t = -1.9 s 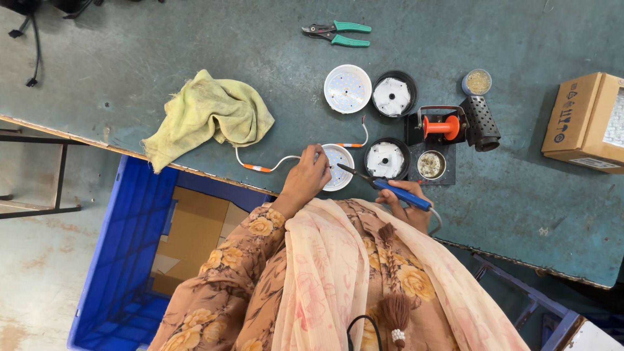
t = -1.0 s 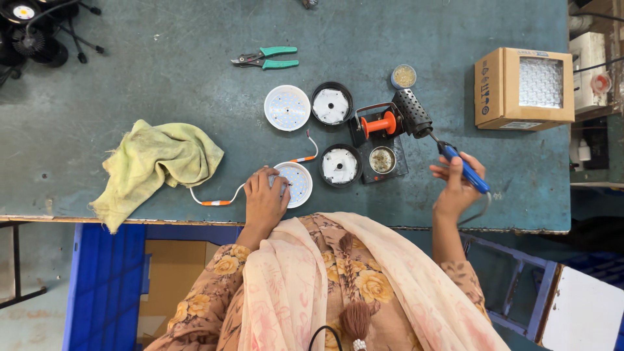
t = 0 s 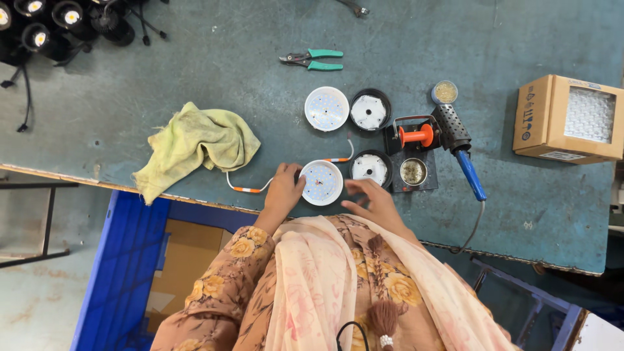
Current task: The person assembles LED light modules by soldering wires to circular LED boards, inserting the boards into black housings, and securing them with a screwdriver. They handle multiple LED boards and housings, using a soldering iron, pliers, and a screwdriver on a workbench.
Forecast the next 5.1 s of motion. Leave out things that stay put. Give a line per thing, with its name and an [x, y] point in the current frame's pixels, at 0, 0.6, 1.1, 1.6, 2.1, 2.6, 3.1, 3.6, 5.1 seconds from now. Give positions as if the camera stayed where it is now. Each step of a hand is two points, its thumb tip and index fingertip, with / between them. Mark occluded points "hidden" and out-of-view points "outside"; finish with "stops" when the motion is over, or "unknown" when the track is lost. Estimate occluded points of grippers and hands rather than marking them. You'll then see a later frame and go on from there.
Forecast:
white round housing: [321, 182] [366, 170] [376, 172] [385, 176] [338, 182] [301, 164] [308, 167] stops
round LED board: [321, 182] hidden hidden hidden [339, 183] [300, 166] [307, 167] stops
white wire with orange sleeve: [248, 189] [330, 188] [348, 191] [347, 176] [252, 167] [301, 147] [301, 147] [301, 147] hidden
white wire with orange sleeve: [338, 159] [313, 176] [291, 191] [344, 194] [302, 190] [287, 192] [293, 186] stops
left hand: [306, 175]/[302, 168] [331, 176]/[332, 155] [354, 179]/[348, 156] [347, 172]/[346, 166] [246, 142]/[244, 141] [271, 152]/[269, 148] [275, 174]/[276, 168] [302, 175]/[304, 168] [416, 268]/[416, 258]
right hand: [345, 206]/[349, 180] [381, 193]/[355, 151] [394, 186]/[366, 157] [370, 205]/[396, 145] [325, 214]/[345, 161] [284, 192]/[298, 143] [306, 193]/[315, 167] [326, 212]/[329, 207] outside

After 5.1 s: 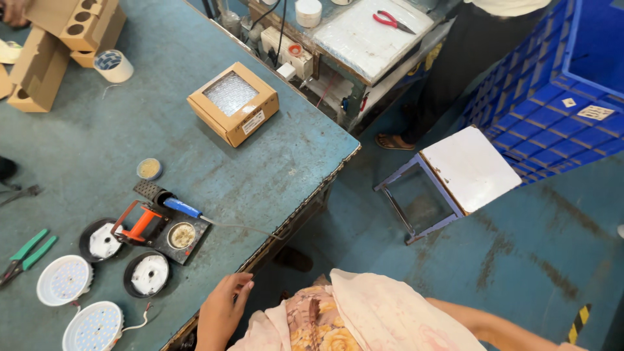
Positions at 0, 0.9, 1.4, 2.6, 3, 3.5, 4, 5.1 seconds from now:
green-handled screwdriver: hidden hidden hidden hidden [399, 129] [345, 170] [244, 273] [211, 252]
left hand: [252, 285]/[249, 277] [344, 178]/[333, 155] [335, 177]/[330, 161] [344, 181]/[344, 166] [343, 181]/[338, 165] [320, 170]/[319, 163] [58, 302]/[78, 294] [186, 279]/[180, 274]
right hand: [413, 338]/[402, 328] [397, 245]/[395, 246] [414, 225]/[412, 228] [358, 71]/[360, 67] [407, 130]/[404, 128] [363, 174]/[355, 171] [243, 279]/[245, 285] [224, 250]/[222, 243]

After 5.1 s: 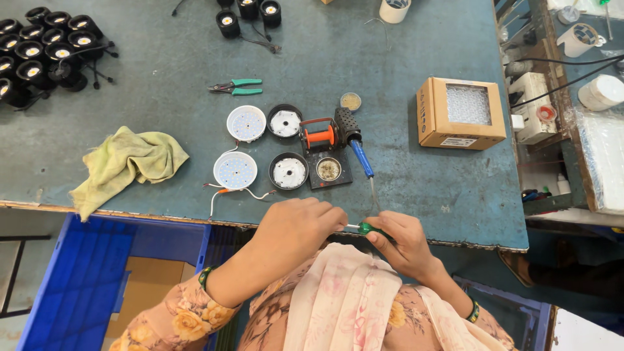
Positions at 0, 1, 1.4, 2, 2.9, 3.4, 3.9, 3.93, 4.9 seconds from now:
white round housing: [235, 171] [235, 171] [235, 171] [235, 171] [239, 173] [247, 183] stops
round LED board: [235, 172] [235, 172] [235, 172] [235, 172] [238, 174] [245, 182] stops
green-handled screwdriver: [363, 228] [316, 198] [277, 188] [264, 191] [281, 194] [285, 196] [292, 204] stops
left hand: [336, 232]/[336, 224] [282, 194]/[270, 196] [251, 184]/[239, 185] [240, 184]/[237, 186] [237, 162]/[242, 155] [246, 171]/[254, 166] [250, 169]/[258, 164] [250, 169]/[258, 164] [245, 165]/[254, 161]
right hand: [368, 235]/[367, 225] [324, 206]/[323, 202] [285, 198]/[290, 193] [276, 193]/[274, 206] [277, 196]/[283, 192] [283, 199]/[293, 200] [289, 205]/[294, 201] stops

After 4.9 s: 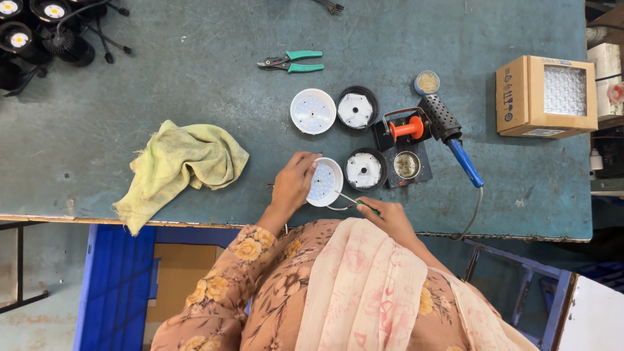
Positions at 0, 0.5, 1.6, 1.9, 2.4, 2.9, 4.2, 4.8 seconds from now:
round LED board: [321, 182] [327, 183] [318, 177] [319, 179] [321, 177] [315, 176] [324, 165] [371, 164]
green-handled screwdriver: [362, 204] [358, 199] [357, 191] [351, 184] [363, 184] [354, 179] [395, 193] [416, 210]
left hand: [313, 163]/[319, 156] [323, 169]/[325, 158] [319, 191]/[317, 174] [304, 174]/[305, 157] [305, 170]/[307, 160] [301, 169]/[297, 162] [306, 161]/[307, 161] [360, 167]/[357, 162]
right hand: [360, 207]/[361, 199] [354, 201]/[356, 193] [353, 193]/[355, 185] [348, 188]/[359, 189] [362, 188]/[361, 185] [353, 183]/[353, 177] [397, 195]/[391, 191] [418, 215]/[414, 208]

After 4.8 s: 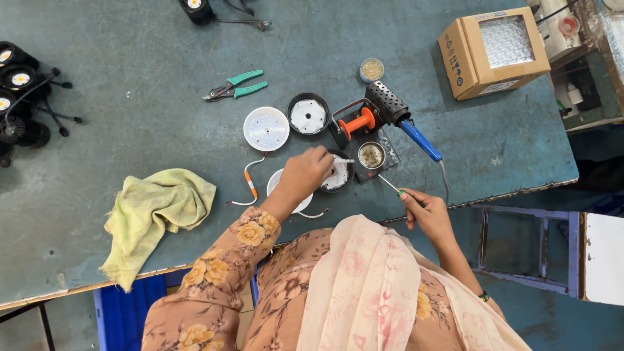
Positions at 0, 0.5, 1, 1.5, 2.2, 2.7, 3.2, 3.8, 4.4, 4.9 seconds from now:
white round housing with LED board: [266, 129] [266, 129] [266, 129] [266, 129] [266, 129] [268, 127] [270, 148] [274, 148] stops
green-handled screwdriver: [401, 193] [393, 187] [395, 189] [386, 188] [364, 186] [346, 171] [307, 145] [309, 145] [315, 148] [324, 148]
left hand: [331, 167]/[327, 163] [324, 183]/[321, 178] [330, 180]/[332, 175] [326, 181]/[329, 180] [254, 190]/[253, 183] [297, 140]/[249, 89] [296, 164]/[263, 119] [299, 167]/[269, 121] [297, 169]/[274, 122] [297, 168]/[274, 121]
right hand: [403, 197]/[399, 191] [395, 192]/[390, 187] [396, 192]/[392, 188] [389, 192]/[384, 188] [367, 190]/[362, 186] [349, 176]/[349, 170] [297, 149]/[305, 140] [301, 150]/[306, 141] [308, 151]/[311, 145] [318, 152]/[320, 146]

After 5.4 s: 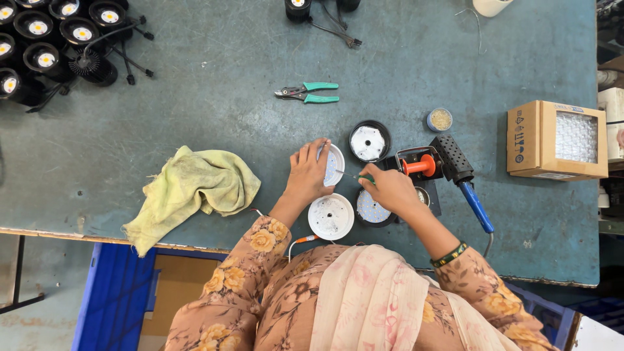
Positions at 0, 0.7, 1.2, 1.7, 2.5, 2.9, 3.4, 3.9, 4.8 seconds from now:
green-handled screwdriver: [364, 176] [350, 174] [351, 174] [349, 174] [350, 175] [351, 176] [353, 177] [352, 174] [348, 176]
right hand: [358, 180]/[364, 173] [349, 172]/[349, 180] [348, 175]/[355, 178] [346, 175]/[352, 179] [346, 176]/[349, 179] [345, 176]/[351, 182] [347, 177]/[354, 186] [349, 176]/[357, 182] [339, 176]/[343, 188]

